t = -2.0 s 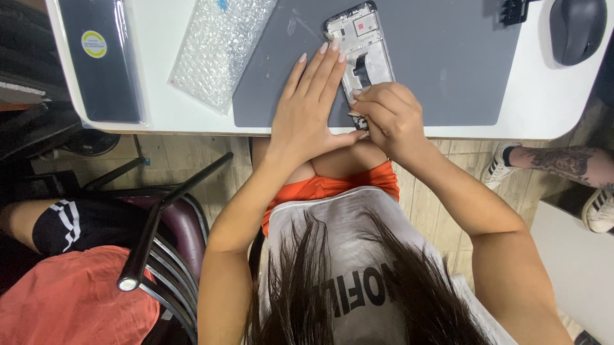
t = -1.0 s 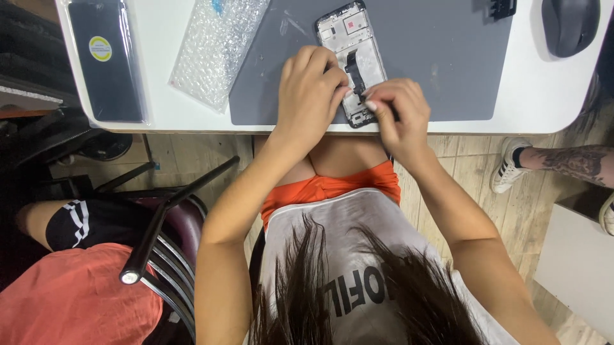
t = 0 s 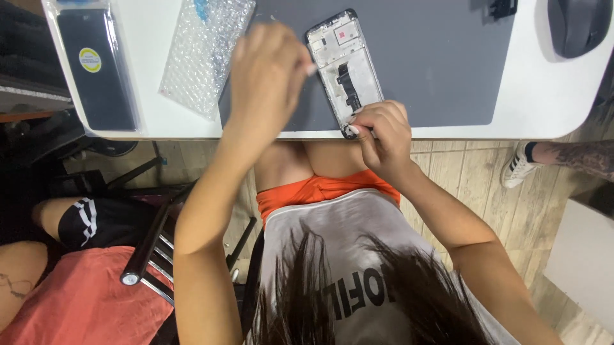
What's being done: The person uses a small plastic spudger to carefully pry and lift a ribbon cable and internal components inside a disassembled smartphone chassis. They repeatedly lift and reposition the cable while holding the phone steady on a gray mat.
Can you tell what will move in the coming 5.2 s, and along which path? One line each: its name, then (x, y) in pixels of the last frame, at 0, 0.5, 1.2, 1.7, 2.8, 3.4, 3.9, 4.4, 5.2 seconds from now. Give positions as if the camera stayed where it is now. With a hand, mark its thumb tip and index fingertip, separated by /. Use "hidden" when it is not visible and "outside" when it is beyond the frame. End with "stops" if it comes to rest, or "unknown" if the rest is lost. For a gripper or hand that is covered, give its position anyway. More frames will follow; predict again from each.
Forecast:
disassembled smartphone chassis: (347, 73) (347, 73) (345, 72) (347, 74) (340, 77) (340, 77) (340, 79) (346, 92) (343, 89)
small flat pry tool (spudger): (352, 120) (349, 121) (347, 121) (349, 122) (369, 113) (382, 96) (371, 112) (410, 100) (391, 88)
left hand: (308, 63)/(304, 66) (343, 94)/(333, 98) (328, 74)/(328, 78) (288, 28)/(278, 39) (259, 65)/(258, 55) (268, 66)/(263, 60) (351, 131)/(311, 76) (337, 122)/(352, 78) (365, 117)/(363, 96)
right hand: (357, 123)/(354, 126) (352, 125)/(352, 126) (353, 124)/(350, 127) (352, 125)/(351, 127) (368, 107)/(366, 111) (381, 86)/(380, 91) (371, 113)/(373, 117) (417, 92)/(422, 92) (394, 87)/(392, 82)

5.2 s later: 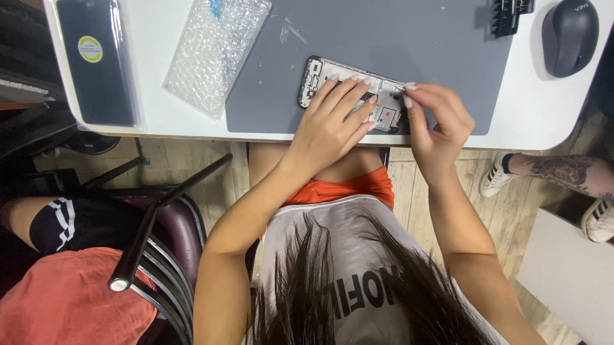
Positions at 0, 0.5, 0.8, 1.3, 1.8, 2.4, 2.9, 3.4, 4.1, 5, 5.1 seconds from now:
small flat pry tool (spudger): (405, 96) (373, 96) (372, 95) (371, 92) (367, 90) (372, 92) (368, 91) (367, 92) (364, 92) stops
left hand: (376, 123)/(374, 102) (374, 131)/(367, 102) (375, 131)/(367, 101) (373, 130)/(365, 103) (371, 127)/(364, 102) (364, 121)/(350, 87) (365, 125)/(351, 95) stops
right hand: (408, 95)/(407, 90) (377, 102)/(373, 100) (383, 103)/(376, 101) (380, 97)/(370, 100) (369, 92)/(365, 92) (374, 103)/(368, 99) (372, 96)/(367, 100) (370, 96)/(364, 98) (371, 99)/(362, 101) stops

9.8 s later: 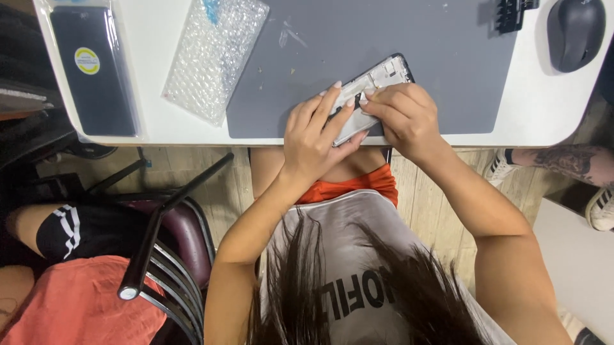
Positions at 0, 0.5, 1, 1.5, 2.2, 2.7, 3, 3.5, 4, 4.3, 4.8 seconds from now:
small flat pry tool (spudger): (365, 98) (369, 91) (370, 89) (379, 95) (371, 95) (366, 96) stops

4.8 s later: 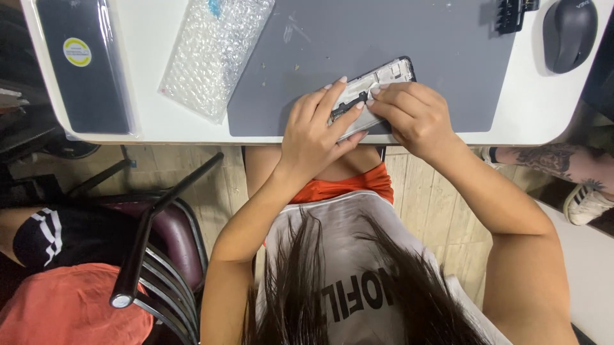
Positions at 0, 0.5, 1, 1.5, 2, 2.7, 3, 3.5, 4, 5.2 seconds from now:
disassembled smartphone chassis: (364, 102) (362, 100) (363, 99) (368, 98) (374, 101) (379, 105) stops
small flat pry tool (spudger): (374, 90) (371, 85) (373, 87) (381, 82) (378, 107) (372, 91) stops
left hand: (365, 127)/(362, 105) (365, 129)/(357, 106) (364, 129)/(359, 107) (365, 128)/(361, 106) (378, 158)/(365, 118) (386, 162)/(369, 123) (385, 161)/(369, 124) (384, 158)/(370, 122) (385, 155)/(370, 122) (390, 159)/(370, 123)
right hand: (383, 107)/(369, 106) (380, 100)/(370, 109) (380, 98)/(376, 106) (391, 85)/(379, 90) (382, 107)/(389, 98) (375, 81)/(383, 90) (377, 84)/(383, 94) (373, 85)/(379, 90) (377, 82)/(381, 92) (374, 84)/(391, 94)

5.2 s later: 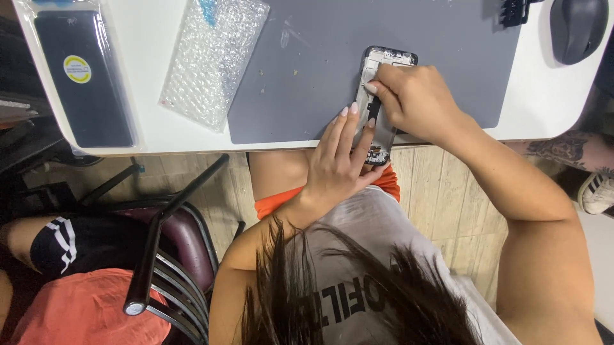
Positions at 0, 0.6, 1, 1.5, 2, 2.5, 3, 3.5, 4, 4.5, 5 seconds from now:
right hand: (373, 84)/(392, 93) (375, 86)/(384, 89) (377, 74)/(390, 80) (372, 83)/(385, 87) (373, 78)/(389, 83) (367, 81)/(387, 83) (371, 80)/(390, 84) (368, 83)/(388, 85) (369, 83)/(390, 87) (372, 84)/(392, 86) (372, 84)/(389, 90)

